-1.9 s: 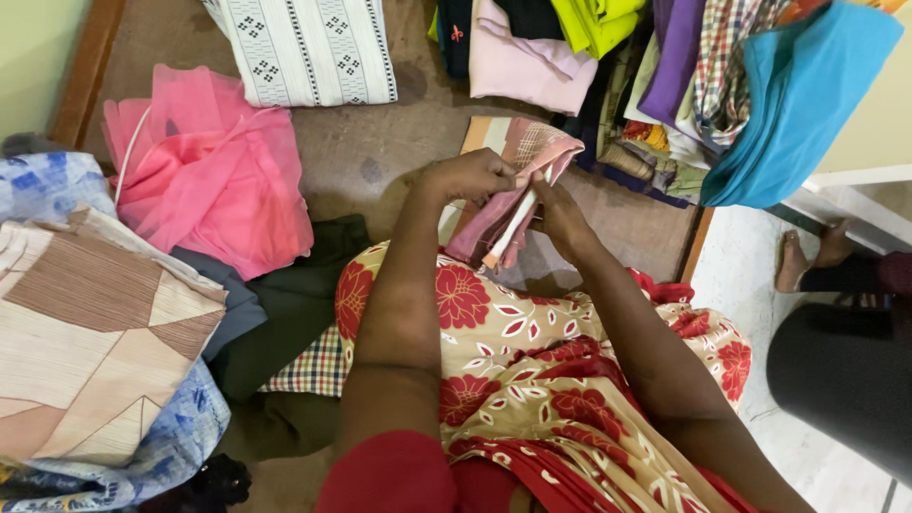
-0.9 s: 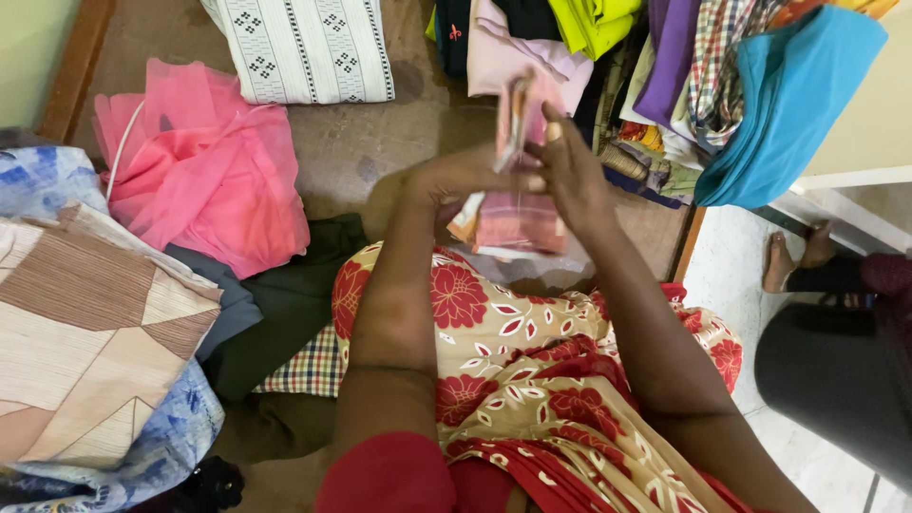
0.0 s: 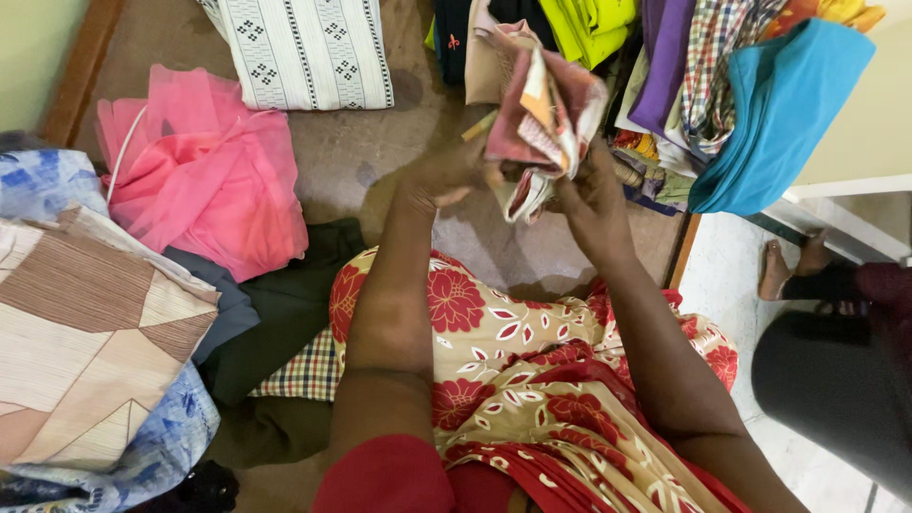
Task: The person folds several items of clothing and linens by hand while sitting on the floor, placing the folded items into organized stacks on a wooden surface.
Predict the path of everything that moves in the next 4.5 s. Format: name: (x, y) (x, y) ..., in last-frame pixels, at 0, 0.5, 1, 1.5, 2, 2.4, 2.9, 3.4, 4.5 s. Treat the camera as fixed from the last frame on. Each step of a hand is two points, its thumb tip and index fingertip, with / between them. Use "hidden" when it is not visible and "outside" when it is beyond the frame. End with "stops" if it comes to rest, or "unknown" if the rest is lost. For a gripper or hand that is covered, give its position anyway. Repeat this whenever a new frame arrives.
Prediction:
pink, white and orange patterned cloth: (539, 121) (568, 108) (554, 133) (499, 202) (445, 205) (459, 218) (455, 215) (469, 223) (462, 226)
left hand: (500, 182)/(546, 128) (552, 180)/(550, 106) (533, 165)/(535, 146) (400, 149)/(408, 125) (345, 116)/(327, 90) (431, 207)/(433, 162) (383, 169)/(350, 122) (432, 241)/(419, 182) (424, 214)/(422, 179)
right hand: (558, 177)/(571, 129) (594, 157)/(591, 106) (557, 169)/(573, 133) (610, 220)/(602, 211) (583, 234)/(586, 222) (448, 225)/(461, 190) (536, 246)/(561, 232) (468, 254)/(492, 227) (483, 242)/(502, 215)

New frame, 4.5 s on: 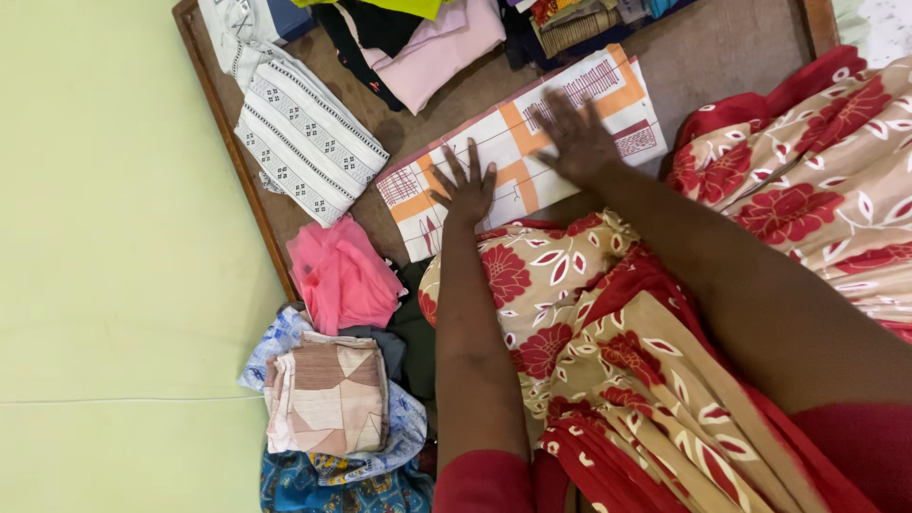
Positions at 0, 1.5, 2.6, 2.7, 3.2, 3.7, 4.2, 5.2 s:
pink, white and orange patterned cloth: (520, 151) (508, 153) (514, 150) (512, 151) (498, 157) (481, 125) (530, 117) (511, 127)
left hand: (494, 170)/(472, 146) (488, 198)/(419, 178) (436, 198)/(382, 216) (436, 200)/(388, 217) (439, 190)/(409, 184) (466, 146)/(470, 146) (470, 147)/(468, 133) (515, 126)/(465, 107)
right hand: (535, 152)/(536, 107) (559, 153)/(575, 97) (600, 141)/(644, 93) (600, 141)/(638, 103) (567, 151)/(576, 105) (504, 179)/(490, 141) (492, 219)/(482, 174) (519, 128)/(509, 81)

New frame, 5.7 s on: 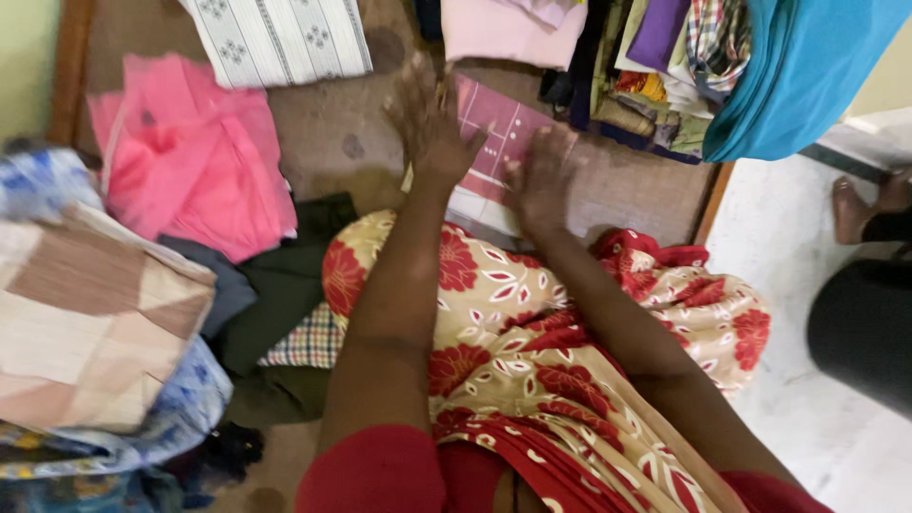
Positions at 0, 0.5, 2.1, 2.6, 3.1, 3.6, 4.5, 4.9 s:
pink, white and orange patterned cloth: (492, 154) (495, 143) outside outside stops
teal cloth: (798, 71) (798, 71) (798, 71) (798, 71) (798, 71) outside outside outside
left hand: (491, 135)/(455, 78) (504, 152)/(494, 93) (447, 58)/(451, 70) (480, 74)/(466, 86) (478, 73)/(472, 82) (483, 81)/(482, 84) (493, 87)/(487, 96) (492, 92)/(483, 100)
right hand: (506, 169)/(537, 132) (510, 159)/(532, 120) outside (337, 95)/(346, 69) (539, 90)/(536, 68) (760, 116)/outside (836, 83)/outside outside

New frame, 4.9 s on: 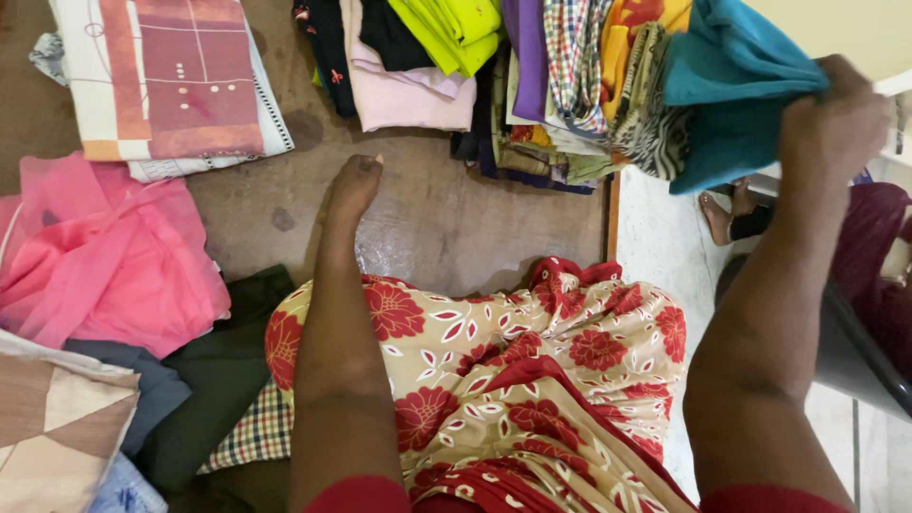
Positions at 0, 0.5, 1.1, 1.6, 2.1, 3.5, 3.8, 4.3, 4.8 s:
teal cloth: (738, 93) (671, 153) (720, 178) (525, 142) (417, 198) (375, 193) (380, 188) (381, 196) (382, 224)
left hand: (382, 159)/(374, 165) (378, 161)/(370, 165) (377, 163)/(371, 168) (397, 165)/(423, 158) (367, 161)/(343, 151) (323, 187)/(294, 153) (404, 187)/(394, 149) (352, 171)/(322, 140) (336, 212)/(305, 197)
right hand: (830, 113)/(814, 76) (728, 136)/(720, 123) (825, 184)/(819, 169) (609, 159)/(604, 133) (465, 228)/(499, 183) (434, 184)/(426, 148) (381, 221)/(397, 179) (400, 237)/(462, 194) (438, 243)/(468, 189)

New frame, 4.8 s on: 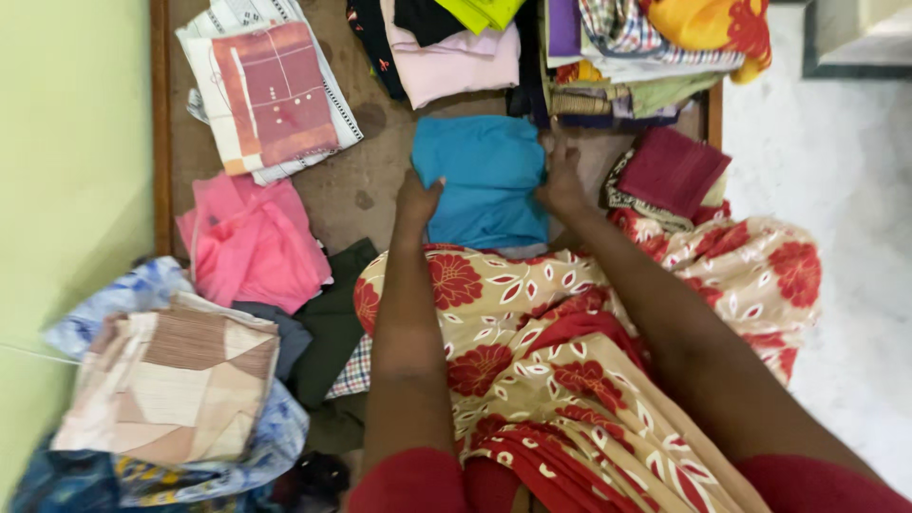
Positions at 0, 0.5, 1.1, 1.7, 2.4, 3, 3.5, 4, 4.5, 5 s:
left hand: (442, 179)/(417, 171) (488, 219)/(477, 182) (451, 232)/(387, 211) (428, 230)/(404, 217) (477, 297)/(465, 293) (492, 267)/(480, 269) (469, 187)/(470, 193) (483, 180)/(481, 167) (452, 244)/(457, 170) (484, 212)/(462, 167)
right hand: (539, 189)/(561, 127) (483, 230)/(492, 186) (510, 244)/(552, 191) (533, 254)/(562, 231) (508, 286)/(519, 284) (508, 278)/(516, 276) (495, 278)/(501, 271) (524, 229)/(535, 214) (517, 267)/(541, 207) (489, 191)/(496, 153)

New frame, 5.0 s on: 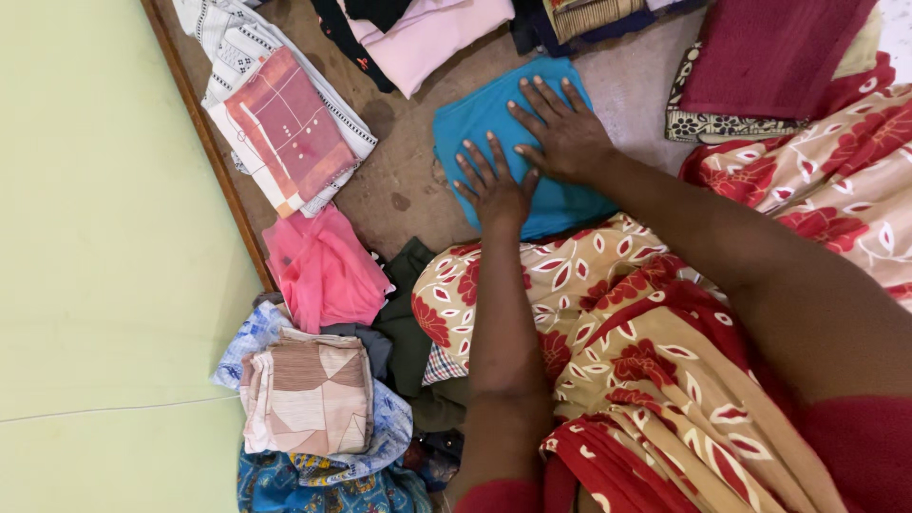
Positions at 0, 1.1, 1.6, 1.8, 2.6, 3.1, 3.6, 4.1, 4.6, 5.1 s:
teal cloth: (522, 150) (517, 148) (519, 146) (521, 146) (525, 142) (535, 140) (522, 159) (499, 157) (477, 156) (476, 147)
left hand: (535, 167)/(491, 133) (535, 146)/(501, 119) (500, 149)/(446, 148) (532, 142)/(498, 114) (529, 155)/(485, 140) (532, 166)/(485, 156) (521, 151)/(488, 125) (469, 146)/(427, 135) (477, 133)/(434, 116) (451, 122)/(399, 105)
right hand: (521, 151)/(514, 105) (518, 174)/(506, 131) (550, 124)/(567, 78) (518, 165)/(508, 122) (531, 145)/(525, 104) (548, 147)/(547, 103) (513, 187)/(497, 145) (471, 179)/(441, 140) (470, 151)/(443, 115) (476, 198)/(451, 160)

